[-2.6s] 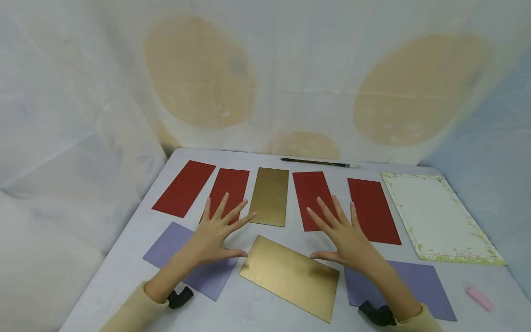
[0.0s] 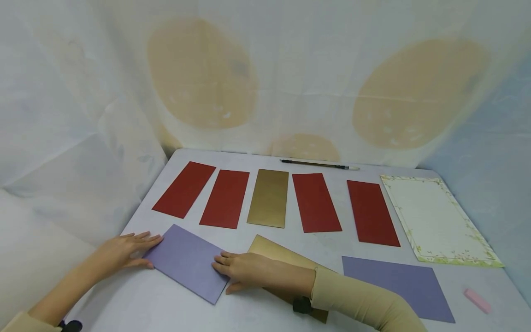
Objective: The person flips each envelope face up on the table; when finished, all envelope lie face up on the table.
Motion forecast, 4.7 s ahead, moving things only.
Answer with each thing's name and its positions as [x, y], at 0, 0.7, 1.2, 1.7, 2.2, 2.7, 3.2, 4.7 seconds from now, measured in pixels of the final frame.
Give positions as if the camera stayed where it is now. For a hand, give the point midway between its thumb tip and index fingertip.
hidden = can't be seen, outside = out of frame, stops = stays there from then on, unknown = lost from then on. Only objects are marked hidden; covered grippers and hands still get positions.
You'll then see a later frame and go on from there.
purple envelope: [190, 263] [186, 266] [179, 259] [178, 257] [183, 257] [185, 253] [184, 257] [187, 258]
left hand: [159, 253] [152, 259] [141, 250] [134, 251] [140, 249] [145, 240] [152, 242] [157, 273]
right hand: [220, 279] [222, 275] [224, 270] [234, 271] [222, 253] [224, 240] [226, 244] [231, 266]

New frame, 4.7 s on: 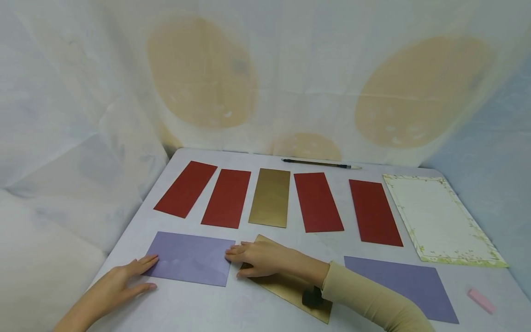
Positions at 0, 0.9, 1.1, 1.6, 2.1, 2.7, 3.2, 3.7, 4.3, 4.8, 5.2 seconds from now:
gold envelope: [291, 278] [291, 278] [291, 278] [291, 278] [289, 277] [289, 278] [293, 267] [292, 258] [292, 264] [290, 262] [289, 271]
left hand: [159, 273] [210, 262] [225, 262] [255, 271] [262, 270] [261, 270] [263, 262] [251, 250] [255, 246] [258, 241] [260, 247]
right hand: [232, 266] [279, 258] [291, 260] [318, 270] [327, 277] [327, 280] [334, 286] [335, 271] [333, 256] [329, 251] [326, 257]

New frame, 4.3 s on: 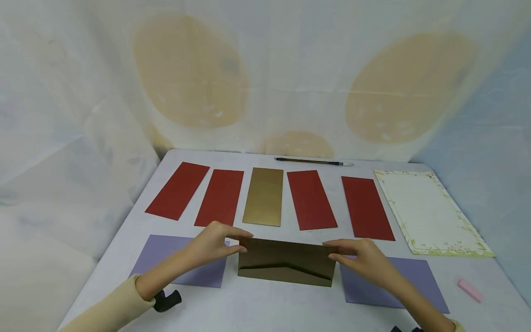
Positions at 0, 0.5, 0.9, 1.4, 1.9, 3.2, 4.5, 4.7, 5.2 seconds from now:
left hand: [250, 246] [253, 240] [255, 246] [255, 267] [252, 275] [274, 270] [348, 293] stops
right hand: [327, 253] [324, 248] [321, 255] [321, 273] [319, 279] [349, 267] [404, 273] stops

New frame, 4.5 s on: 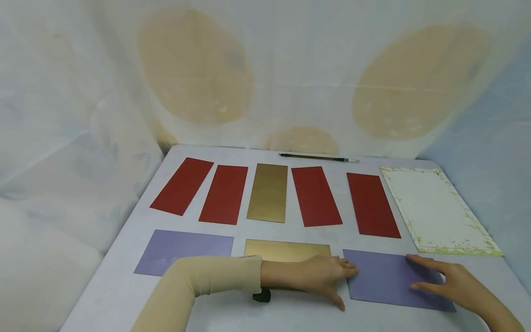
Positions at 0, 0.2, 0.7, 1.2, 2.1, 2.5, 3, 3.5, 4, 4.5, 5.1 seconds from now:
purple envelope: [396, 279] [396, 279] [396, 280] [395, 282] [395, 283] [399, 274] [403, 268] [405, 276] [393, 273] [391, 279] [390, 281]
left hand: [353, 290] [352, 289] [352, 287] [351, 288] [355, 289] [359, 281] [361, 268] [358, 263] [356, 251] [352, 253] [352, 256]
right hand: [409, 271] [408, 272] [408, 272] [414, 270] [416, 273] [432, 280] [448, 274] [453, 270] [436, 259] [432, 265] [428, 269]

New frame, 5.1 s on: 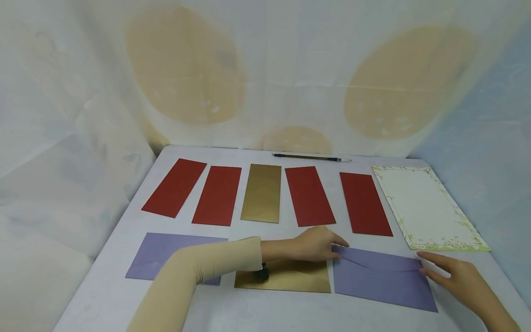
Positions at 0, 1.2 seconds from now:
left hand: [345, 255] [344, 280]
right hand: [419, 266] [413, 279]

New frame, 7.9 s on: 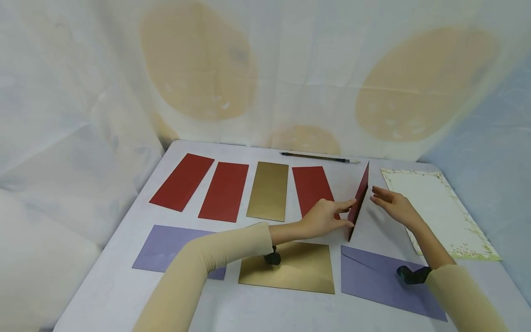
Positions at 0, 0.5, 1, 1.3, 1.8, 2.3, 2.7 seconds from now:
red envelope: [359, 200] [362, 206] [365, 212] stops
left hand: [355, 213] [350, 217] [352, 227] [351, 230] [356, 248] [357, 246] [352, 249]
right hand: [373, 191] [370, 202] [371, 207] [372, 205] [372, 214] stops

